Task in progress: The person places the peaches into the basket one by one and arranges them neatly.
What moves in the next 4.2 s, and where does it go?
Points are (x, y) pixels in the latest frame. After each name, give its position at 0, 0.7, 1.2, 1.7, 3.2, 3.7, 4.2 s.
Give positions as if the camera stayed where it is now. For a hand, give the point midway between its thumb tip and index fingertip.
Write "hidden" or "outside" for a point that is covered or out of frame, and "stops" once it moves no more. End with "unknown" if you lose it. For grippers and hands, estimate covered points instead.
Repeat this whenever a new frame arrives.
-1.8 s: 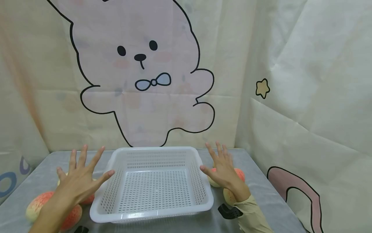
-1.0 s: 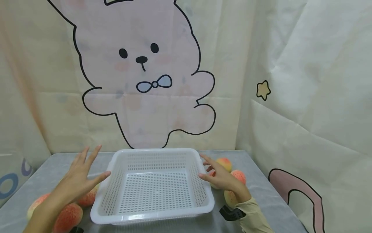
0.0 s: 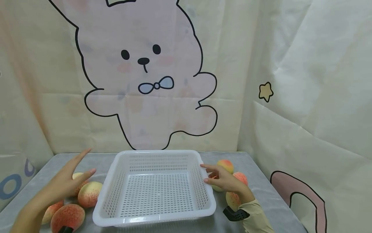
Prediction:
red and yellow peach: (51, 211) (51, 211) (51, 211) (51, 211) (48, 182) (73, 169) (94, 162)
left hand: (93, 159) (67, 168) (58, 189) (53, 197) (50, 173) (72, 162) (94, 157)

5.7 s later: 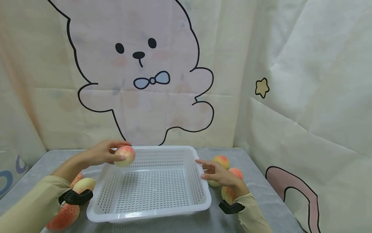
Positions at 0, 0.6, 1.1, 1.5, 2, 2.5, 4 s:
red and yellow peach: (124, 156) (131, 161) (130, 168) (129, 171) stops
left hand: (131, 153) (138, 160) (137, 168) (135, 172) (137, 159) (109, 147) (68, 176)

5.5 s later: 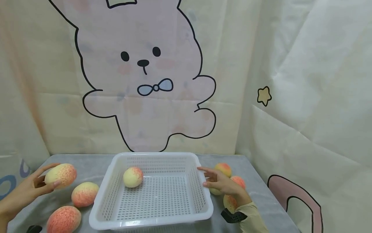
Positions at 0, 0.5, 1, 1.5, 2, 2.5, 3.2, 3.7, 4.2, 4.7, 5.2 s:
pale yellow speckled peach: (61, 176) (69, 166) (83, 161) (94, 158) (105, 157) (117, 157) (134, 159) (146, 163) (151, 168) (155, 171) (152, 176)
left hand: (62, 171) (70, 163) (83, 159) (95, 155) (106, 154) (118, 154) (138, 158) (150, 162) (154, 168) (158, 172) (155, 176)

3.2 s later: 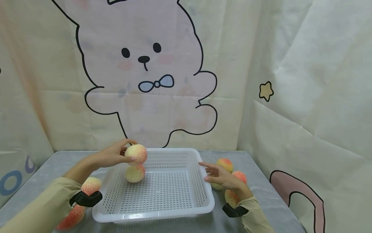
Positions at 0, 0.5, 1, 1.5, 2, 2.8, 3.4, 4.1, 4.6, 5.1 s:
pale yellow speckled peach: (136, 155) (148, 159) (153, 163) (156, 167) (153, 172) stops
left hand: (140, 154) (151, 158) (156, 164) (160, 168) (157, 171) (155, 169) (151, 159) (144, 153) (130, 151) (120, 153)

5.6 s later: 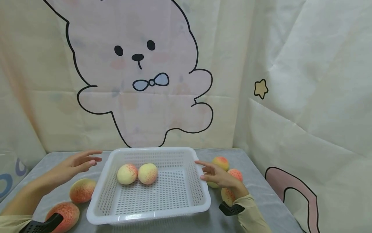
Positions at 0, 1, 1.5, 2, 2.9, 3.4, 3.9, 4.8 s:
mostly red peach: (63, 217) (63, 217) (63, 217) (63, 217) (62, 217) (56, 215) (66, 202) (83, 181)
left hand: (99, 158) (68, 178) unknown

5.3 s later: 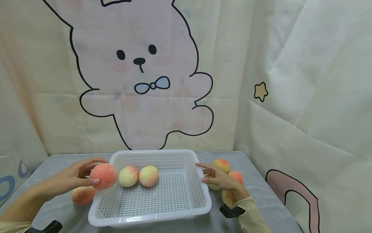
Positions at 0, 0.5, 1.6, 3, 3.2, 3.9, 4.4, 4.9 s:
mostly red peach: (103, 176) (115, 174) (124, 182) (126, 196) stops
left hand: (104, 172) (116, 171) (128, 181) (126, 192) (127, 190) (121, 175) (102, 168) (86, 167)

